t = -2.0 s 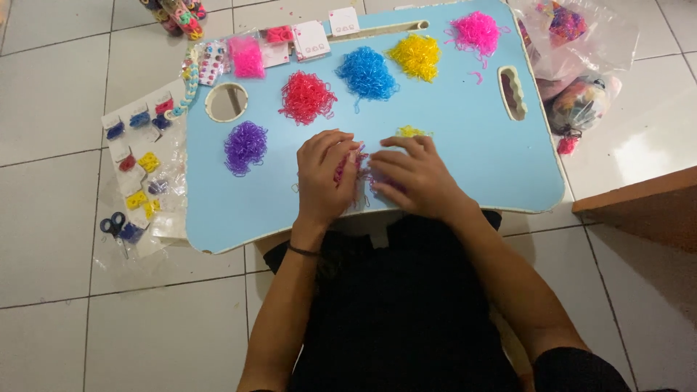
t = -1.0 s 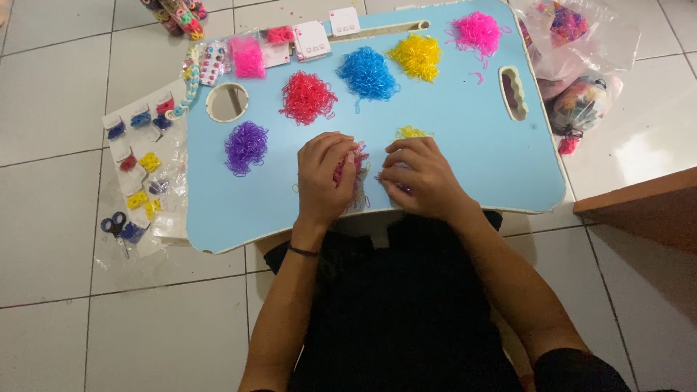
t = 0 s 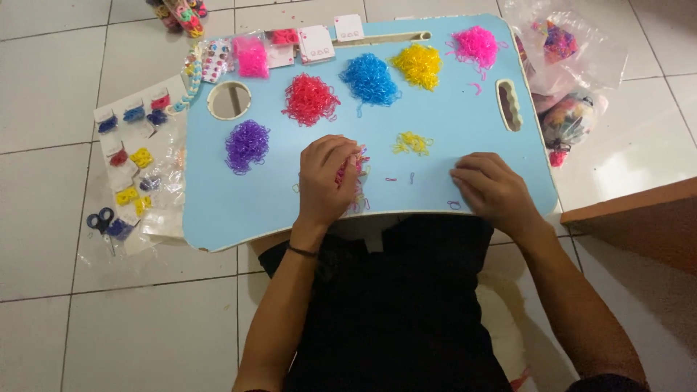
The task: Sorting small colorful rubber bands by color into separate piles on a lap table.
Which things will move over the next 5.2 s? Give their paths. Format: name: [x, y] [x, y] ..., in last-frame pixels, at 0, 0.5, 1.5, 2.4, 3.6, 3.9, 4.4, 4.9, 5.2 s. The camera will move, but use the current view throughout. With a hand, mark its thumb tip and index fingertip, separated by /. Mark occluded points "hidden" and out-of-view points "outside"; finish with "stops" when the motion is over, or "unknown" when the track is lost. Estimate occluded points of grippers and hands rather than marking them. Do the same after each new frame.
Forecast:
small clump of pink and purple rubber bands: [455, 174] [481, 169] stops
pile of mixed-color rubber bands: [347, 172] [347, 172] [347, 172] [347, 172] [347, 172] [347, 172] [347, 172] [337, 165] [335, 161]
left hand: [357, 159]/[361, 149] [358, 160]/[360, 149] [354, 159]/[358, 149] [265, 152]/[276, 132] [246, 163]/[260, 147] [265, 165]/[268, 152] [367, 209]/[341, 148] [352, 183]/[335, 136] [351, 178]/[337, 139]
right hand: [456, 180]/[453, 175] [393, 199]/[389, 188] [460, 176]/[461, 164] [409, 183]/[410, 153] [440, 255]/[443, 208] [471, 224]/[481, 182] [447, 188]/[499, 147] [359, 179]/[362, 139] [362, 178]/[364, 170]

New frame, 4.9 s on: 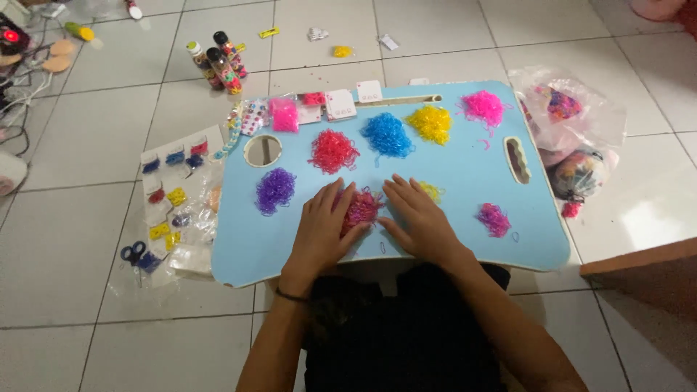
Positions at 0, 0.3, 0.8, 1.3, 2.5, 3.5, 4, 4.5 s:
left hand: [371, 227]/[356, 184] [370, 223]/[357, 187] [374, 234]/[366, 190] [373, 233]/[375, 200] [374, 223]/[372, 197] [371, 216]/[372, 201] [372, 222]/[376, 211] [371, 220]/[375, 210]
right hand: [377, 224]/[381, 188] [379, 224]/[382, 215] [370, 233]/[375, 196] [382, 220]/[385, 213] [380, 215]/[390, 192] [401, 208]/[400, 195] [402, 220]/[389, 220] [399, 220]/[384, 210]

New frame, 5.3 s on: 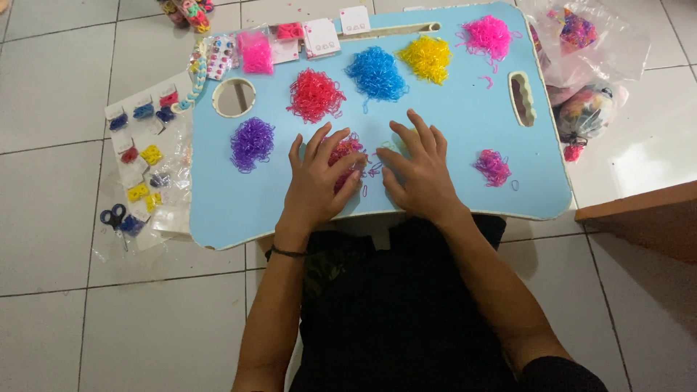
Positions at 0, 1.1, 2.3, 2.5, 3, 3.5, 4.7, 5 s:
right hand: [384, 167]/[377, 154] [390, 164]/[381, 157] [380, 168]/[375, 159] [384, 166]/[375, 156] [387, 166]/[378, 158] [371, 176]/[365, 160] [370, 167]/[372, 145] [368, 167]/[374, 141]

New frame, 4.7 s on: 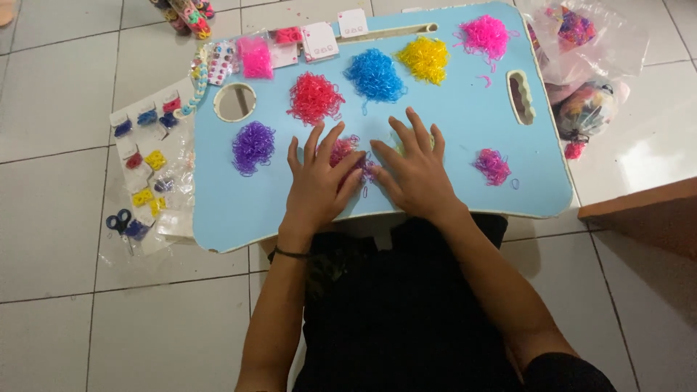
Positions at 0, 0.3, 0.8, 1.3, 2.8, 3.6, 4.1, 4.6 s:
right hand: [370, 167]/[371, 145] [367, 168]/[373, 141] [360, 180]/[367, 155] [359, 183]/[368, 153] [359, 185]/[366, 160] [361, 180]/[370, 156] [360, 182]/[362, 149] [377, 164]/[385, 146]

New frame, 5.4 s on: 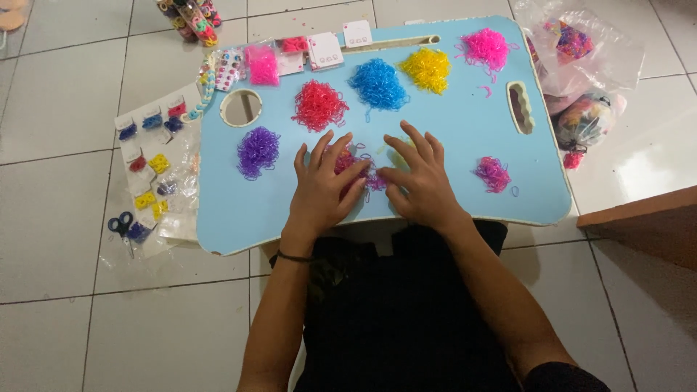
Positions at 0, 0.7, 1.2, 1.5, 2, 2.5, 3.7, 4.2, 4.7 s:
right hand: [388, 180]/[376, 176] [386, 178]/[372, 169] [388, 179]/[379, 178] [386, 181]/[373, 176] [408, 162]/[399, 153] [380, 172]/[371, 156] [383, 163]/[390, 123] [382, 170]/[379, 138] [376, 181]/[375, 149]

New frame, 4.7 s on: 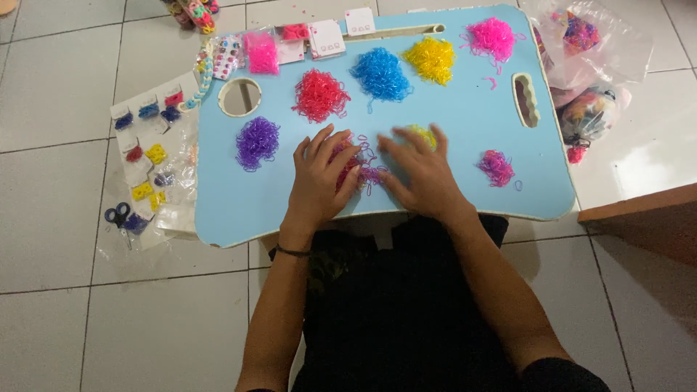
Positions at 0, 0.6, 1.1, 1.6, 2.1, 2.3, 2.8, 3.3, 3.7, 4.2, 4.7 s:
small bunch of purple rubber bands: [372, 174] [371, 174] [378, 173] [384, 173] [389, 175] [389, 175] hidden hidden hidden hidden hidden
left hand: [359, 167]/[359, 149] [355, 171]/[359, 165] [366, 182]/[369, 172] [369, 184]/[375, 170] [371, 184]/[376, 172] [371, 184]/[374, 172] [368, 180]/[373, 162] [367, 178]/[372, 159] [367, 177]/[370, 158] [364, 174]/[368, 156] [362, 172]/[367, 155]
right hand: [378, 174]/[377, 141] [375, 181]/[370, 175] [377, 176]/[374, 167] [381, 170]/[380, 159] [389, 170]/[387, 169] [385, 172]/[384, 172] [383, 178]/[383, 179] [381, 182]/[381, 180] [388, 185]/[385, 182] [468, 180]/[465, 171] [426, 193]/[442, 154]

